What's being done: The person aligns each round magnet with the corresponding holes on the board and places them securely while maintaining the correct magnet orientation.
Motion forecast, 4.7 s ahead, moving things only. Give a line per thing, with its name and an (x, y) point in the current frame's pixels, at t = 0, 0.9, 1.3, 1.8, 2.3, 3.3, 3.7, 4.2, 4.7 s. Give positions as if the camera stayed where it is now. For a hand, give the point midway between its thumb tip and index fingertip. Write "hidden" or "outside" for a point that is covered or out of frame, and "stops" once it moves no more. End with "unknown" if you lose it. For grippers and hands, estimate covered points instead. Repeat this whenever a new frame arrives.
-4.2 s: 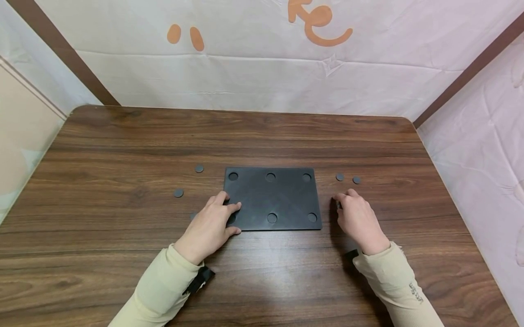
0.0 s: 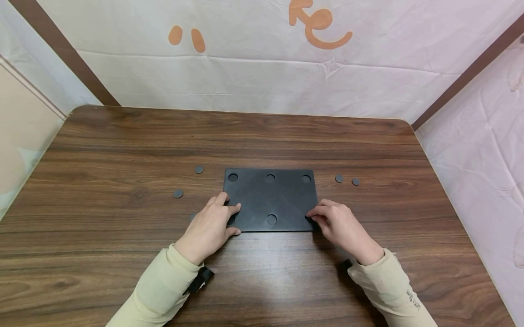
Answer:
right hand: (300, 217) (301, 217) (302, 218) (301, 217) (300, 218) (302, 209) (305, 205) (308, 203) (311, 201)

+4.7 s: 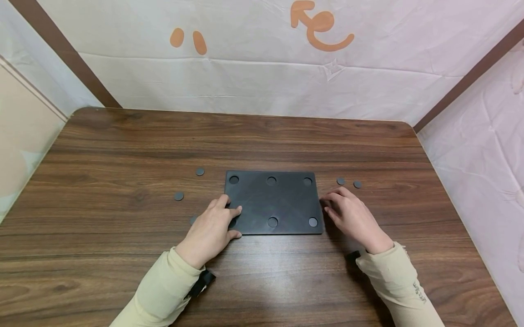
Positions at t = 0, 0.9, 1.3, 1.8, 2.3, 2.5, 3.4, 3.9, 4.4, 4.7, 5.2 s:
right hand: (313, 204) (320, 199) (323, 194) (325, 190) (324, 187) (325, 187) (327, 186) (327, 185) (330, 185) (327, 185) (321, 183)

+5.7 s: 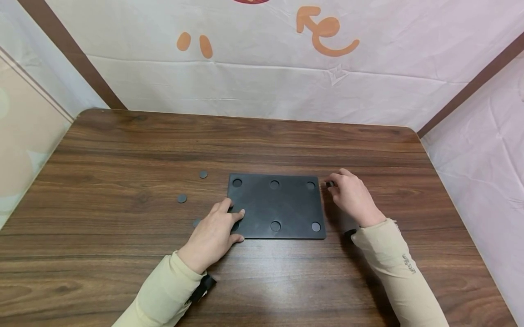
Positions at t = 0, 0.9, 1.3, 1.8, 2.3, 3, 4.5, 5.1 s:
round dark gray magnet: (330, 184) (317, 184) (313, 184) stops
right hand: (317, 184) (306, 184) (302, 186) (299, 186) (300, 186) (300, 187) (305, 190) (320, 190)

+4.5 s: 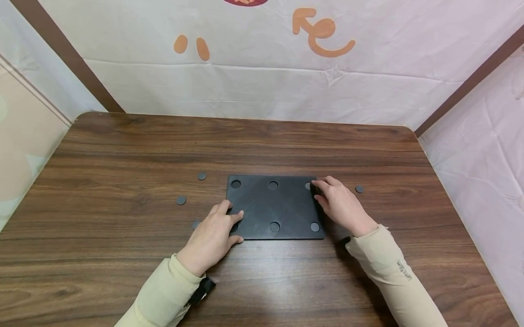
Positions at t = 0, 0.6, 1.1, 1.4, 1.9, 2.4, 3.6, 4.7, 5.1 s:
round dark gray magnet: (359, 189) hidden hidden hidden hidden hidden hidden hidden (346, 192)
right hand: (304, 190) (319, 190) (330, 191) (335, 192) (340, 189) (344, 192) (344, 195) (338, 193) (337, 192)

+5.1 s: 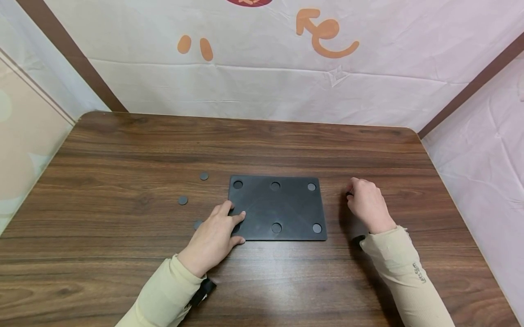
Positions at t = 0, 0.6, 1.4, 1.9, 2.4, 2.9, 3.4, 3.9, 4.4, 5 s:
round dark gray magnet: (349, 193) (344, 192) (335, 189) (327, 187) (321, 186) (314, 186) (306, 186) (299, 188) (292, 188) (284, 188)
right hand: (339, 193) (336, 192) (325, 189) (318, 186) (312, 185) (306, 185) (296, 186) (289, 188) (281, 187) (274, 188)

